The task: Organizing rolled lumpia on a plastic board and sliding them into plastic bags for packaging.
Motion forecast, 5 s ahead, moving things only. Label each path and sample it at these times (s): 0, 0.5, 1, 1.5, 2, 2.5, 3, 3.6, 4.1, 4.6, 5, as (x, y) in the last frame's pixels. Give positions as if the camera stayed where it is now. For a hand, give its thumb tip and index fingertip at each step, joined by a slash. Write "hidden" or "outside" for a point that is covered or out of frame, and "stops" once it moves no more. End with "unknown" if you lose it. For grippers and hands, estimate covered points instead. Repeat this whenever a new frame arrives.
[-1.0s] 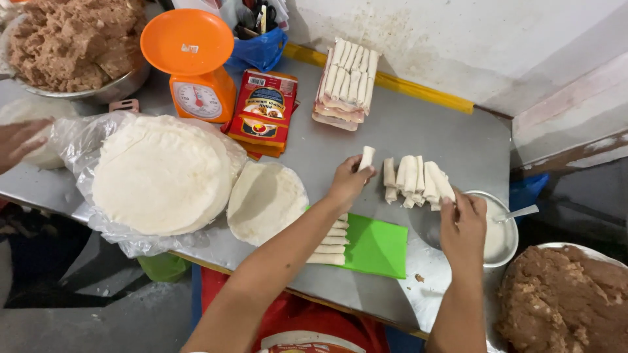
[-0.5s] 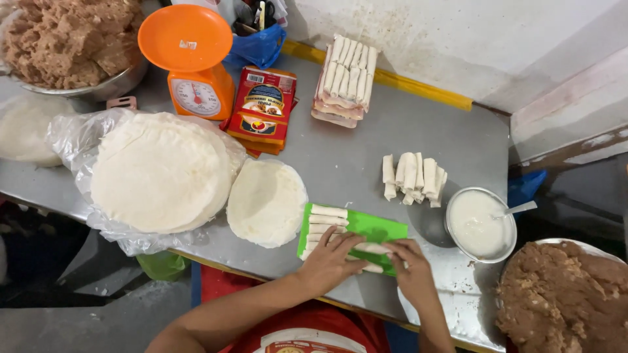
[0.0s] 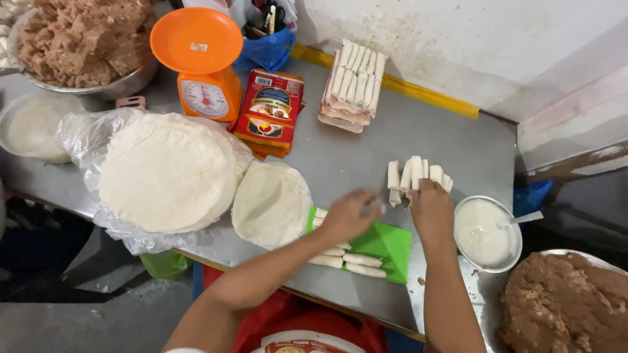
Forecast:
printed plastic packaging bag: (270, 108) (270, 108) (270, 108) (270, 108) (270, 108) (270, 108) (270, 108) (272, 102) (324, 214) (343, 257) (281, 208)
white lumpia roll: (417, 175) (382, 246) (371, 249) stops
white lumpia roll: (394, 176) (391, 168) (381, 240) (372, 241) (372, 241) (372, 241) (372, 241) (372, 241) hidden hidden hidden
white lumpia roll: hidden (394, 192) (394, 185) (375, 234) (375, 235) (370, 232) (370, 232) (370, 232) hidden hidden hidden
white lumpia roll: hidden hidden (407, 175) (407, 175) (396, 183) (375, 226) (370, 221) (370, 221) (370, 221) (370, 221) hidden
left hand: (380, 212)/(378, 199) (386, 184)/(385, 171) (373, 261)/(376, 240) (369, 277)/(375, 242) (370, 276)/(376, 234) (372, 266)/(369, 217) (297, 167)/(301, 153) (276, 130)/(267, 130) (357, 253)/(347, 245) (347, 216)/(323, 238) (309, 204)/(308, 175)
right hand: (414, 193)/(421, 186) (391, 256)/(383, 246) (387, 201)/(399, 192) (383, 239)/(377, 233) (406, 196)/(406, 187) (398, 235)/(390, 216) (403, 239)/(412, 214) (395, 247)/(393, 224) (347, 260)/(363, 228) (366, 251)/(365, 247) (342, 284)/(345, 213)

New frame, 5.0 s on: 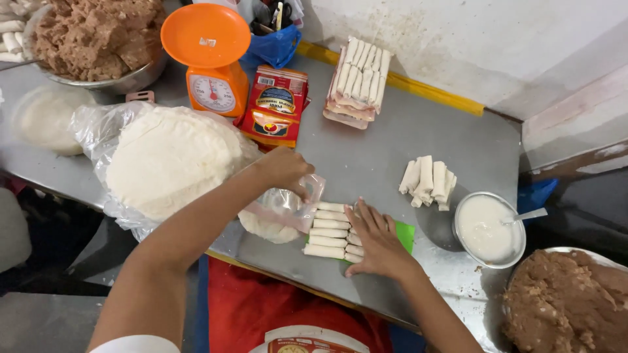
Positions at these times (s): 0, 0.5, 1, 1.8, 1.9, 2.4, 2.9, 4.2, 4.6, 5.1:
green plastic board: (368, 236) (374, 258) (374, 255) (347, 230) (347, 235) (360, 241) (381, 224) (333, 192) stops
printed plastic packaging bag: (285, 203) (289, 180) (302, 188) (329, 201) (325, 204) (323, 201) (382, 247) (210, 20) (206, 33) (204, 34)
row of white lumpia rolls: (329, 230) (349, 231) (343, 229) (328, 202) (324, 202) (311, 189) (383, 253) (240, 30) (232, 33) (231, 33)
left hand: (312, 201)/(312, 172) (310, 204)/(323, 193) (341, 206)/(344, 201) (348, 238)/(357, 228) (346, 232)/(352, 228) (359, 225)/(365, 214) (369, 260)/(372, 240) outside/(158, 4) (154, 23)/(154, 30) (112, 32)/(128, 39)
right hand: (344, 280)/(347, 209) (352, 272)/(378, 224) (349, 266)/(363, 223) (350, 266)/(368, 224) (350, 264)/(370, 227) (375, 253)/(393, 222) (391, 227)/(388, 218) (351, 260)/(361, 240) (354, 258)/(362, 241) (360, 258)/(358, 241)

